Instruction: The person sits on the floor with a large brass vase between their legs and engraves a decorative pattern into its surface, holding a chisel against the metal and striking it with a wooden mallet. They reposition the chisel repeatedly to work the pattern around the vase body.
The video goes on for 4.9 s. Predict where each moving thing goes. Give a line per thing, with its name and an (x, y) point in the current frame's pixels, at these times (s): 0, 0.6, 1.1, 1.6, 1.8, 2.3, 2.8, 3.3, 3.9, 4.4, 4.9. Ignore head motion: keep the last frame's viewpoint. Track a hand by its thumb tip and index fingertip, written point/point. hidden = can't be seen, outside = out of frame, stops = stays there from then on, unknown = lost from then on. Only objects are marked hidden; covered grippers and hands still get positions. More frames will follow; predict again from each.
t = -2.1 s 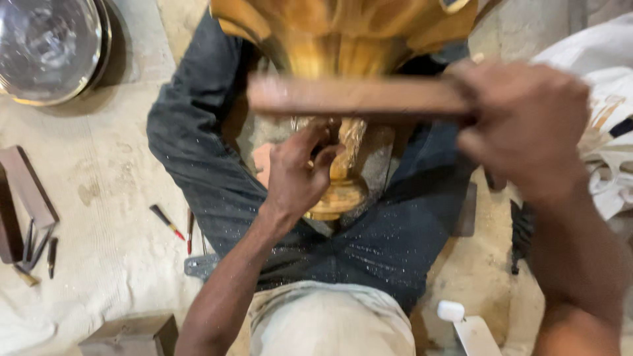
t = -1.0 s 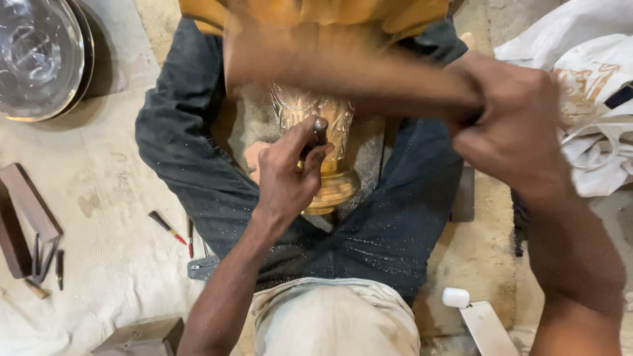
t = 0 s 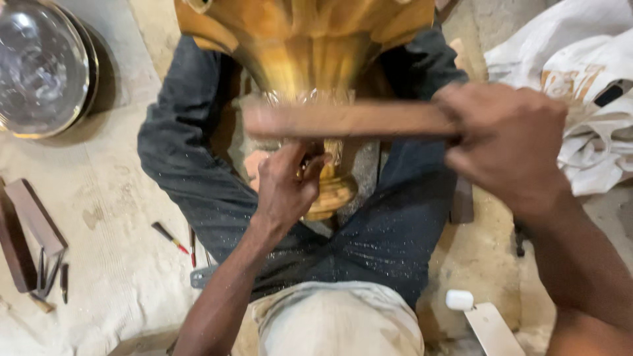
wooden mallet stick: (366, 120) (377, 110) (534, 123) (523, 98) (530, 100) (453, 132) (409, 128) (382, 128) (427, 110) (423, 106) (483, 41)
small steel chisel: (311, 154) (319, 147) (401, 183) (419, 157) (425, 166) (340, 180) (336, 142) (330, 143) (263, 92) (281, 93) (272, 82)
left hand: (327, 158)/(321, 142) (321, 162)/(320, 148) (384, 200)/(383, 149) outside (460, 276)/(482, 261) (354, 192)/(358, 175) (320, 161)/(344, 132) (318, 160)/(341, 134) (280, 110)/(268, 85) (299, 119)/(292, 79) (294, 109)/(282, 68)
right hand: (437, 123)/(435, 107) (428, 161)/(428, 134) (402, 174)/(420, 149) (434, 137)/(450, 125) (439, 147)/(455, 131) (394, 195)/(402, 174) (409, 182)/(434, 145) (421, 174)/(422, 129) (421, 163)/(447, 136) (408, 180)/(436, 145) (399, 132)/(427, 119)

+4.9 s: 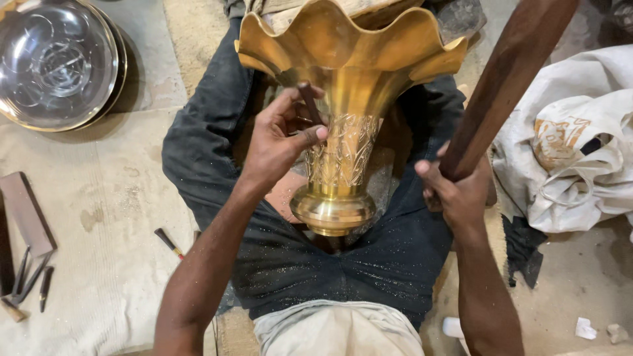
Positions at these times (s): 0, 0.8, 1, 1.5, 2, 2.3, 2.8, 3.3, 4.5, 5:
wooden mallet stick: (500, 94) (370, 93) (363, 101) (369, 98) (367, 103) (379, 98) (378, 111) (386, 106) (440, 111) (502, 104)
small steel chisel: (312, 107) (326, 128) (328, 134) (332, 128) (337, 129) (340, 127) (340, 137) (345, 130) (350, 138) (355, 141)
left hand: (330, 133)/(321, 95) (342, 134)/(332, 115) (343, 133)/(334, 124) (344, 131)/(338, 121) (343, 135)/(344, 122) (345, 133)/(343, 110) (343, 141)/(348, 126) (346, 143)/(351, 117) (349, 152)/(357, 129) (352, 156)/(361, 135)
right hand: (419, 162)/(444, 154) (438, 90)/(445, 74) (443, 103)/(454, 84) (452, 99)/(459, 83) (447, 103)/(460, 100) (459, 97)/(466, 88) (453, 112)/(462, 110) (456, 121)/(467, 114) (440, 144)/(451, 132) (448, 143)/(462, 144)

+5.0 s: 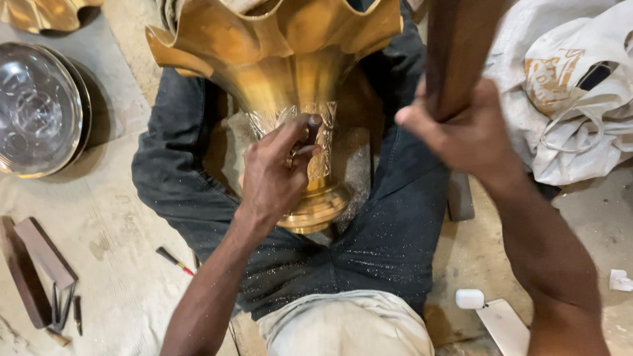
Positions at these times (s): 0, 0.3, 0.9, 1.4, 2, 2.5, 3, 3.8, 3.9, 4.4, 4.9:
brass vase with fluted rim: (289, 99) (289, 99) (289, 99) (289, 99) (289, 99) (289, 99) (281, 110) (283, 94) stops
wooden mallet stick: (457, 54) (417, 67) (361, 103) (447, 54) (391, 72) (465, 15) outside (420, 138) (411, 141) (425, 146) (385, 137)
small steel chisel: (311, 130) (312, 128) (314, 132) (318, 136) (321, 132) (213, 158) (237, 168) (349, 107) (349, 109) (344, 107) (330, 114)
left hand: (311, 145)/(315, 121) (314, 144)/(312, 124) (319, 150)/(311, 126) (305, 156)/(313, 127) (312, 152)/(318, 125) (241, 159)/(212, 146) (254, 165)/(230, 156) (334, 115)/(355, 95) (329, 120)/(353, 96) (322, 121)/(349, 99) (323, 123)/(344, 98)
right hand: (405, 112)/(422, 110) (409, 121)/(424, 123) (440, 123)/(434, 115) (408, 125)/(427, 117) (424, 112)/(434, 106) (410, 66)/(425, 10) (374, 55)/outside (408, 197)/(416, 182) (407, 200)/(410, 191) (410, 187)/(403, 183) (412, 198)/(410, 189)

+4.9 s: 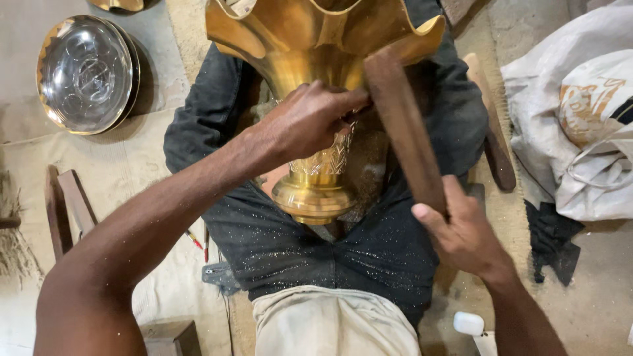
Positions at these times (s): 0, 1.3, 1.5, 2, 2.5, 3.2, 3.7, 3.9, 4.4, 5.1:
wooden mallet stick: (408, 143) (401, 128) (398, 135) (417, 129) (422, 111) (406, 109) (386, 98) (365, 116) (359, 111) (374, 126)
small steel chisel: (356, 113) (349, 114) (348, 114) (349, 114) (346, 116) (344, 119) (343, 121) (342, 122) (341, 122) (338, 118)
left hand: (349, 121)/(372, 100) (339, 126)/(354, 106) (340, 122)/(358, 103) (333, 131)/(351, 108) (324, 130)/(346, 108) (333, 135)/(349, 109) (331, 133)/(348, 110) (321, 136)/(345, 113) (328, 134)/(345, 118) (331, 137)/(345, 112)
right hand: (425, 207)/(426, 199) (426, 201)/(447, 184) (430, 198)/(441, 182) (428, 191)/(443, 171) (427, 187)/(447, 169) (448, 184)/(467, 169) (435, 182)/(458, 170) (444, 191)/(472, 177) (446, 190)/(477, 170) (453, 189)/(482, 173)

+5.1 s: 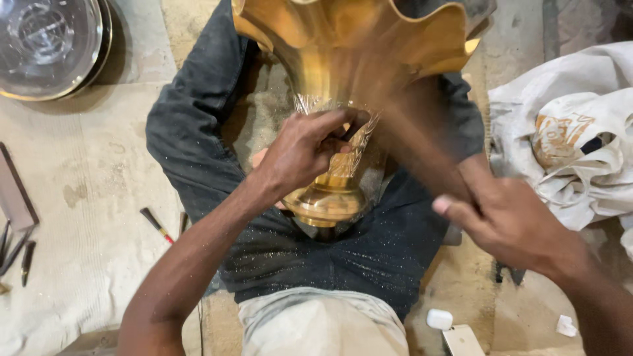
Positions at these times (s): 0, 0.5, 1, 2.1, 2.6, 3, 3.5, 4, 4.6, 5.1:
wooden mallet stick: (425, 148) (399, 154) (359, 189) (354, 203) (354, 203) (354, 203) (354, 203) (441, 175) (470, 152) (471, 150)
small steel chisel: (354, 126) (330, 129) (219, 128) (229, 120) (238, 113) (227, 112) (225, 127) (270, 93) (273, 116) (262, 126)
left hand: (343, 143)/(363, 121) (336, 138)/(347, 118) (237, 125)/(218, 100) (245, 105)/(232, 83) (254, 104)/(241, 80) (239, 103)/(226, 80) (244, 133)/(227, 107) (291, 112)/(278, 79) (290, 126)/(278, 100) (279, 132)/(266, 106)
right hand: (453, 205)/(475, 192) (430, 187)/(447, 166) (374, 203)/(394, 175) (197, 286)/(189, 265) (197, 291)/(190, 275) (224, 276)/(215, 264) (360, 253)/(353, 246) (412, 217)/(428, 204) (433, 192)/(445, 189) (431, 188)/(442, 186)

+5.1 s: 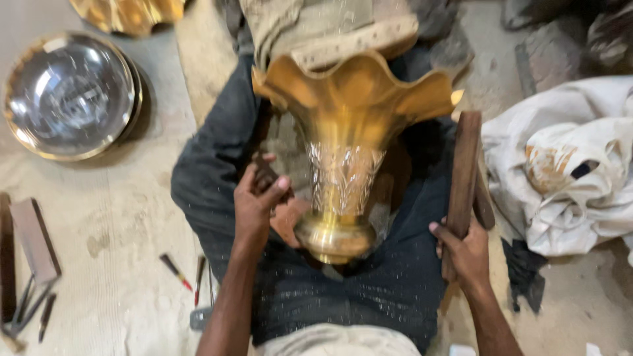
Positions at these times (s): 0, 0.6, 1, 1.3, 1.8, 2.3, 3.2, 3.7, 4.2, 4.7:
wooden mallet stick: (461, 190) (463, 189) (480, 107) (477, 86) (491, 124) (448, 129) (419, 120) (407, 122) (466, 129) (478, 114)
small steel chisel: (271, 176) (271, 160) (283, 152) (282, 129) (341, 124) (376, 137) (372, 135) (366, 137) (369, 132) (357, 135)
left hand: (287, 181)/(274, 158) (289, 169)/(277, 145) (298, 161)/(286, 137) (300, 144)/(288, 116) (348, 138)/(354, 110) (360, 143)/(387, 127) (359, 144)/(381, 120) (356, 146)/(375, 125) (357, 146)/(374, 128) (349, 151)/(366, 123)
right hand: (432, 224)/(443, 222) (431, 224)/(441, 219) (418, 175)/(455, 149) (414, 163)/(458, 138) (432, 169)/(487, 143) (458, 166)/(492, 161) (480, 152)/(491, 155) (469, 141)/(487, 140) (466, 142)/(480, 137) (456, 141)/(472, 126)

